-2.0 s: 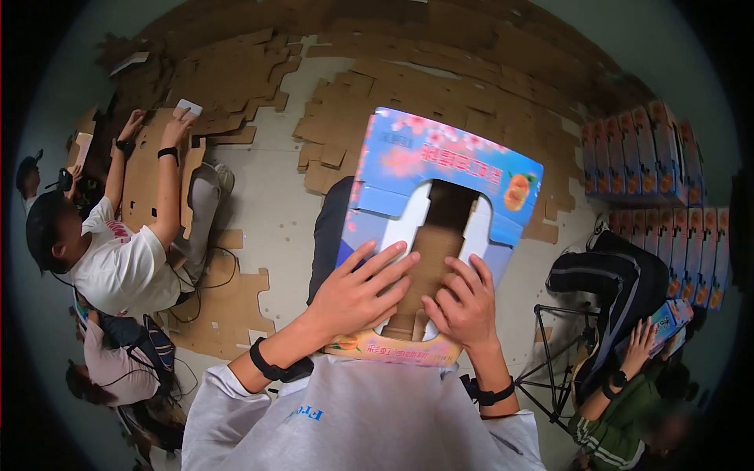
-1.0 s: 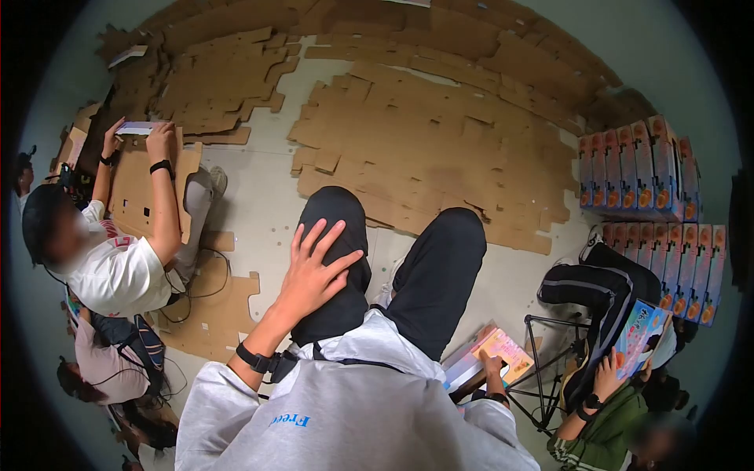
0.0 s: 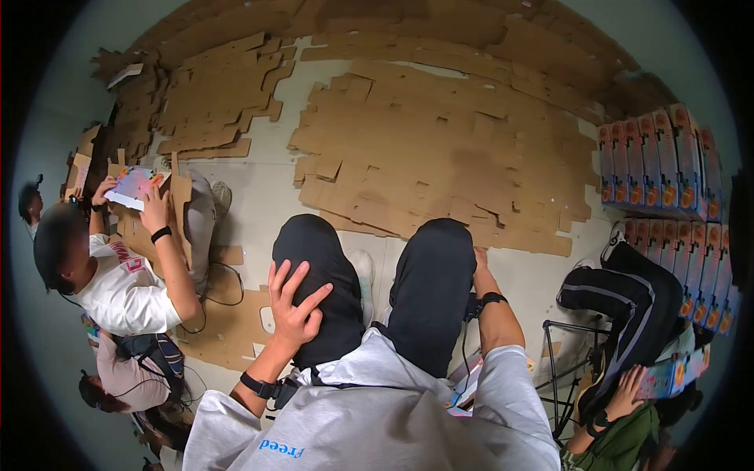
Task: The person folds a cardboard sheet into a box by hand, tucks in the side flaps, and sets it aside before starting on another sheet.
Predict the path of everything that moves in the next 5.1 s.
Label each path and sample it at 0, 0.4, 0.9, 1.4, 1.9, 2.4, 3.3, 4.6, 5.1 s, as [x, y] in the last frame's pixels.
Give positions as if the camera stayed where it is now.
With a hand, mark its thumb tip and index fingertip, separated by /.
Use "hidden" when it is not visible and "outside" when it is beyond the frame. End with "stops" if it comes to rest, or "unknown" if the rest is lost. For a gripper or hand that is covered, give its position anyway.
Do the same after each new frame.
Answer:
cardboard box blank with blue and orange print: [442, 171] [433, 171] [276, 250] [324, 309] [256, 345] [317, 311] [305, 389] [306, 341] [314, 342]
left hand: [310, 308]/[328, 289] [314, 303]/[328, 286] [338, 299]/[301, 281] [294, 341]/[289, 327] [239, 383]/[255, 352] [305, 383]/[317, 346] [308, 391]/[323, 357] [249, 347]/[213, 315] [237, 351]/[220, 328]
right hand: [465, 244]/[468, 242] [454, 223]/[456, 225] [412, 321]/[392, 295] [452, 340]/[450, 332] [430, 385]/[439, 352] [425, 367]/[410, 352] [467, 402]/[465, 397] [404, 367]/[397, 353] [420, 353]/[470, 300]

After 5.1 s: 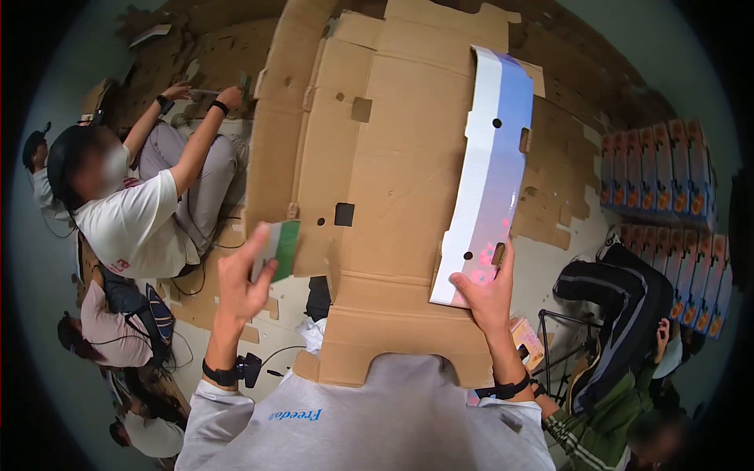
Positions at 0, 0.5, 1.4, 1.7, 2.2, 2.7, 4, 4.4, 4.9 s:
cardboard box blank with blue and orange print: [406, 188] [427, 190] [431, 188] [432, 185] [426, 186] [430, 187] [436, 190] [422, 211] [419, 220]
left hand: [271, 260]/[266, 224] [387, 278]/[379, 272] [366, 299]/[344, 246] [357, 300]/[347, 246] [346, 293]/[342, 238] [350, 294]/[346, 242] [354, 236]/[347, 208] [333, 278]/[335, 250] [390, 307]/[376, 302]
right hand: [452, 279]/[498, 233] [454, 280]/[495, 237] [489, 263]/[491, 261] [490, 256]/[497, 234] [490, 252]/[498, 229] [499, 254]/[502, 238] [490, 271]/[501, 257] [465, 306]/[491, 271] [414, 310]/[421, 307]

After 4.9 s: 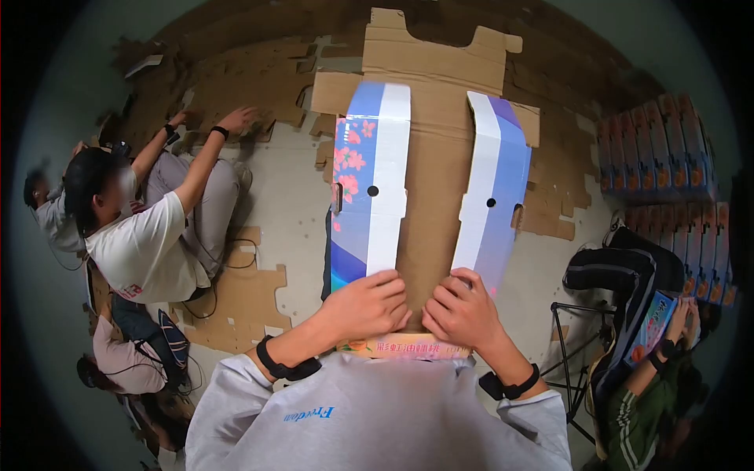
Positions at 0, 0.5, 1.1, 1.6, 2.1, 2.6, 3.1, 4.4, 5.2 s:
cardboard box blank with blue and orange print: [426, 224] [422, 216] [428, 214] [431, 209] [429, 207] [430, 224] [428, 233] [474, 238] [536, 284]
left hand: [405, 310]/[391, 307] [412, 127]/[403, 78] [418, 112]/[400, 113] [328, 82]/[324, 83] [383, 61]/[364, 28] [360, 104]/[378, 98] [375, 115]/[391, 104] [391, 167]/[398, 151] [363, 202]/[371, 184]
right hand: [429, 311]/[436, 308] [461, 145]/[478, 106] [477, 116]/[486, 121] [534, 131]/[524, 127] [510, 108]/[507, 93] [520, 134]/[498, 126] [519, 150]/[505, 137] [553, 204]/[536, 196] [540, 319]/[529, 322]

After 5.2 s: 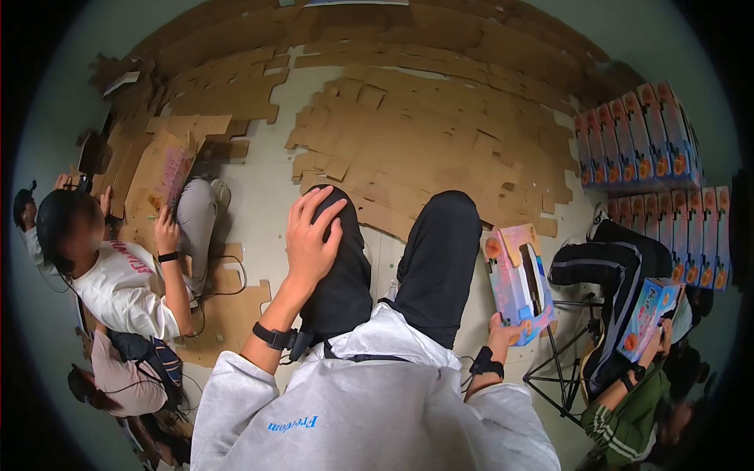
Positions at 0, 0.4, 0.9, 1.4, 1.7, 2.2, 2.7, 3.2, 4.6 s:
cardboard box blank with blue and orange print: [521, 283] [505, 278] stops
cardboard box blank with purple and pink print: [430, 159] [430, 159] [430, 159] [431, 152] [413, 129] [434, 188] [390, 179] [364, 200] [398, 190]
left hand: [336, 221]/[342, 203] [332, 214]/[340, 196] [322, 211]/[330, 192] [322, 218]/[331, 198] [342, 220]/[344, 194] [368, 238]/[380, 233] [309, 265]/[329, 259] [277, 284]/[284, 250] [331, 275]/[344, 254]
right hand: [526, 318]/[515, 321] [472, 272]/[464, 269] [468, 249]/[462, 250] [462, 242]/[459, 245] [499, 173]/[494, 172] [443, 301]/[434, 312] [537, 226]/[560, 201] [442, 303]/[441, 297] [495, 322]/[498, 306]

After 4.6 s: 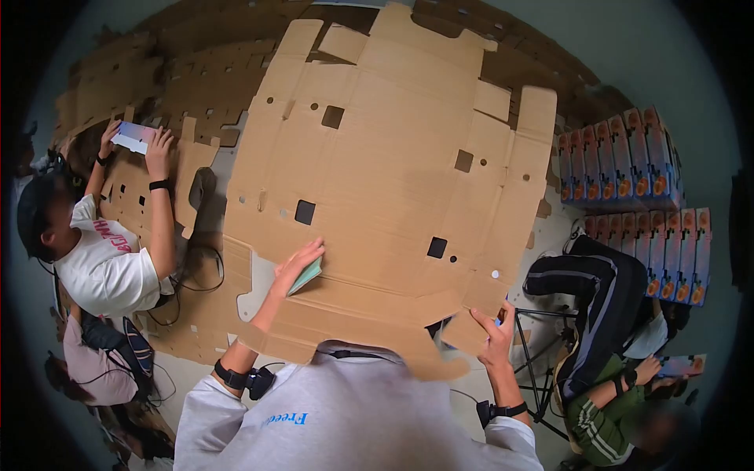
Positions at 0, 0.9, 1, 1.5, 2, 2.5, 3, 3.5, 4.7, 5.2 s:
cardboard box blank with purple and pink print: [389, 188] [372, 201] [371, 201] [353, 183] [361, 190] [374, 189] [404, 178] [398, 172] [405, 185] [399, 190]
left hand: [311, 271]/[325, 251] [327, 293]/[334, 258] [328, 295]/[335, 260] [336, 294]/[338, 253] [207, 265]/[222, 256] [279, 278]/[288, 231] [346, 289]/[361, 280] [340, 304]/[318, 259] [316, 267]/[311, 245] [310, 241]/[316, 226]
right hand: [471, 325]/[474, 310] [418, 343]/[425, 319] [401, 343]/[407, 316] [423, 286]/[475, 221] [425, 280]/[459, 242] [424, 282]/[459, 242] [426, 284]/[461, 245] [433, 279]/[470, 245] [466, 261]/[465, 240] [462, 262]/[463, 245]

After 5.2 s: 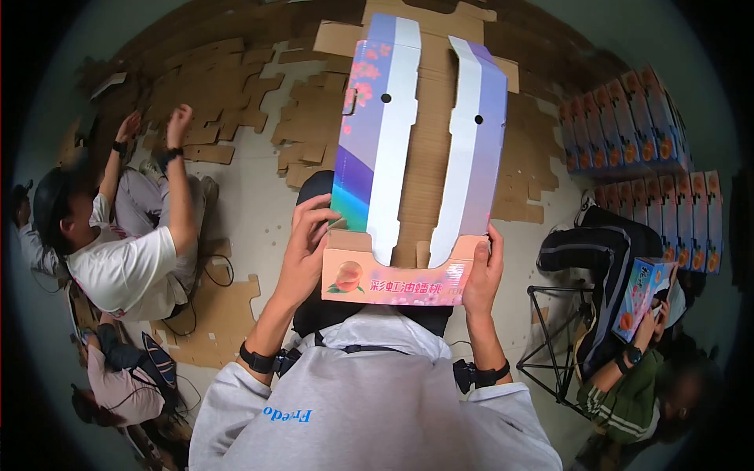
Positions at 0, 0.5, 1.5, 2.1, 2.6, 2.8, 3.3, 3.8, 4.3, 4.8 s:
cardboard box blank with purple and pink print: [422, 171] [419, 173] [411, 194] [403, 210] [409, 229] [406, 223] [407, 216] [406, 223] [400, 237] [401, 240]
left hand: [333, 233]/[338, 217] [329, 240]/[341, 216] [348, 265]/[333, 255] [385, 298]/[376, 292] [395, 166]/[398, 117] [384, 131]/[372, 98] [315, 94]/[306, 83] [353, 90]/[352, 73] [307, 95]/[332, 101] [328, 137]/[354, 110]
right hand: [485, 240]/[483, 223] [486, 241]/[483, 223] [475, 264]/[479, 251] [406, 299]/[419, 299] [447, 159]/[468, 118] [449, 142]/[461, 121] [519, 108]/[511, 105] [473, 88]/[467, 74] [524, 128]/[482, 121] [493, 144]/[479, 134]

